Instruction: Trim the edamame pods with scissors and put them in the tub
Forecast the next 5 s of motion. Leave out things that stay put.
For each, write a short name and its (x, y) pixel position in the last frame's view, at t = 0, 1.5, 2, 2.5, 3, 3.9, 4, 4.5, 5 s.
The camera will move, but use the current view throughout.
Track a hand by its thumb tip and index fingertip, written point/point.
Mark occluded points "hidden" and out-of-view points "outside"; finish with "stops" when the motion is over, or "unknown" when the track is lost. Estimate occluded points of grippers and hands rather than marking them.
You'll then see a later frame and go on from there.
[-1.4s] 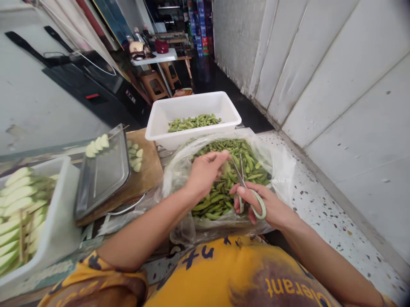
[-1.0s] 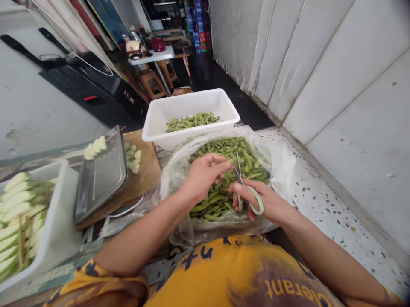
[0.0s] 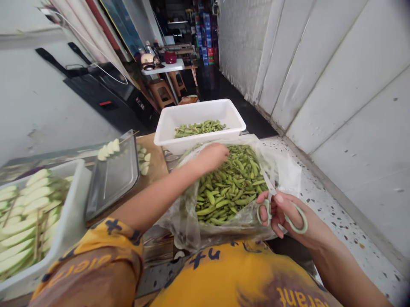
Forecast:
scissors with pale green handles: (275, 201) (255, 203) (258, 206) (253, 203) (252, 195) (270, 210) (263, 209) (254, 187) (255, 188)
green edamame pod: hidden (241, 184) (238, 178) (244, 182) (231, 168) hidden hidden hidden hidden
green edamame pod: hidden hidden hidden hidden hidden hidden hidden (231, 170) (239, 175)
left hand: (226, 157)/(227, 159) (241, 185)/(246, 183) (241, 179)/(243, 178) (247, 181)/(242, 178) (231, 171)/(233, 167) (247, 172)/(243, 177) (239, 170)/(237, 170) (238, 170)/(236, 167) (245, 177)/(237, 177)
right hand: (273, 195)/(259, 203) (245, 200)/(248, 216) (248, 201)/(247, 211) (244, 201)/(243, 209) (244, 191)/(245, 206) (263, 206)/(254, 214) (256, 203)/(250, 213) (241, 189)/(248, 198) (241, 191)/(250, 199)

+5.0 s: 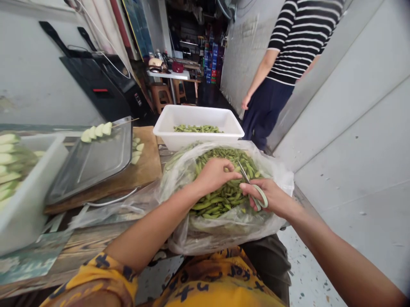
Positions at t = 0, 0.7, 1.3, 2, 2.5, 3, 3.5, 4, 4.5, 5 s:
scissors with pale green handles: (251, 185) (250, 191) (255, 190) (246, 185) (260, 185) (267, 196) (259, 199) (254, 198) stops
green edamame pod: (236, 173) (234, 173) (237, 177) (230, 156) hidden hidden hidden hidden hidden hidden
green edamame pod: hidden hidden hidden hidden hidden hidden (232, 181) (238, 181) (238, 177) (241, 170)
left hand: (242, 175)/(234, 175) (243, 173)/(231, 180) (242, 181)/(233, 183) (238, 158)/(230, 163) (219, 155)/(218, 155) (236, 186)/(223, 186) (232, 176)/(231, 180) (240, 183)/(235, 191) (242, 183)/(239, 187) (245, 168)/(243, 175)
right hand: (238, 186)/(245, 197) (236, 193)/(252, 203) (242, 190)/(252, 202) (237, 176)/(232, 191) (258, 173)/(246, 188) (264, 183)/(252, 197) (252, 190)/(245, 206) (240, 201)/(250, 214) (240, 199)/(252, 211) (245, 191)/(242, 205)

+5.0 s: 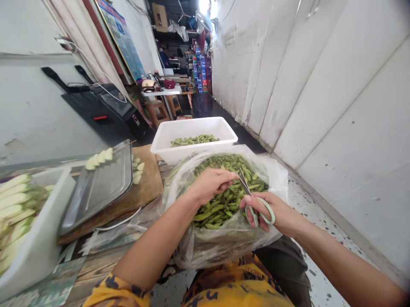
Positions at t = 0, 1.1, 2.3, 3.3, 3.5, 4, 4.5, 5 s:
scissors with pale green handles: (252, 199) (247, 196) (255, 207) (261, 201) (256, 201) (250, 201) (250, 200) (272, 200)
green edamame pod: (236, 176) (232, 174) (183, 119) hidden hidden hidden hidden hidden
green edamame pod: hidden hidden hidden (240, 169) (240, 176) (233, 179) (229, 176) hidden
left hand: (239, 173)/(239, 180) (239, 174)/(232, 181) (189, 127)/(193, 135) (238, 172)/(235, 171) (241, 181)/(236, 181) (243, 186)/(234, 184) (243, 177)/(229, 182) (245, 172)/(241, 173)
right hand: (241, 196)/(242, 210) (239, 190)/(238, 207) (242, 216)/(247, 223) (250, 200)/(250, 212) (244, 199)/(249, 214) (237, 203)/(246, 214) (235, 198)/(238, 210) (267, 188)/(254, 200)

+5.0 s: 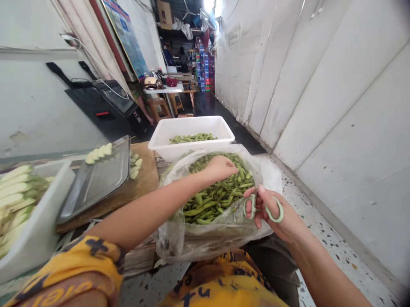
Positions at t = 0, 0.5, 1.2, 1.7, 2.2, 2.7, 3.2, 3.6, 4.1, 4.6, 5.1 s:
scissors with pale green handles: (261, 198) (257, 195) (244, 194) (246, 194) (241, 189) (241, 195) (266, 204) (264, 207) (250, 199) (243, 194) (243, 194)
green edamame pod: hidden (239, 164) (230, 178) (226, 170) (223, 177) (218, 178) hidden hidden hidden hidden hidden
green edamame pod: hidden hidden hidden hidden hidden hidden hidden hidden (235, 170) (232, 176) (221, 165)
left hand: (238, 171)/(235, 172) (241, 168)/(238, 169) (233, 180)/(231, 184) (233, 172)/(227, 173) (228, 174)/(224, 175) (224, 172)/(218, 172) unknown
right hand: (256, 186)/(245, 197) (250, 189)/(242, 201) (229, 195)/(239, 206) (233, 192)/(237, 204) (232, 184)/(228, 198) (230, 189)/(233, 204) (259, 192)/(248, 205) (258, 195)/(247, 206) (243, 192)/(237, 208) (233, 191)/(233, 205) (235, 188)/(232, 204)

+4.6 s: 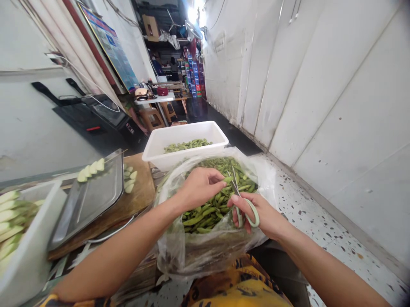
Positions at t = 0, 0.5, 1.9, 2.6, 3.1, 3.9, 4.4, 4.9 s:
scissors with pale green handles: (240, 198) (240, 198) (272, 209) (238, 200) (238, 198) (245, 202) (264, 210) (268, 214)
green edamame pod: (227, 180) (215, 171) hidden hidden hidden hidden hidden hidden
green edamame pod: hidden hidden hidden (220, 189) (218, 179) (206, 168) hidden hidden
left hand: (227, 184)/(226, 186) (227, 177)/(217, 176) (237, 181)/(230, 180) (226, 186)/(215, 192) (228, 179)/(221, 181) (207, 164)/(208, 166) (223, 157)/(226, 157) (233, 175)/(237, 172)
right hand: (229, 195)/(231, 210) (231, 192)/(230, 208) (264, 194)/(253, 209) (225, 199)/(234, 213) (227, 195)/(227, 210) (233, 198)/(233, 213) (257, 199)/(247, 211) (259, 203)/(249, 214)

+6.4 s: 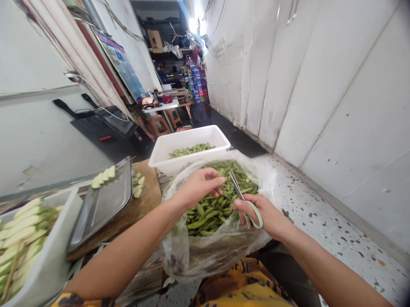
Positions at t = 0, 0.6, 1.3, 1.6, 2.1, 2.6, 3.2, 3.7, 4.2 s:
scissors with pale green handles: (243, 201) (236, 204) (271, 210) (274, 213) (250, 201) (241, 199) (243, 200) (247, 206) (261, 210)
green edamame pod: hidden hidden hidden hidden (230, 170) (227, 182) (228, 178) (200, 159) hidden
right hand: (232, 201)/(238, 215) (224, 200)/(226, 215) (269, 198)/(254, 208) (270, 201)/(257, 212) (239, 198)/(238, 211) (228, 196)/(235, 210) (232, 196)/(232, 212) (237, 200)/(237, 218) (255, 201)/(247, 216)

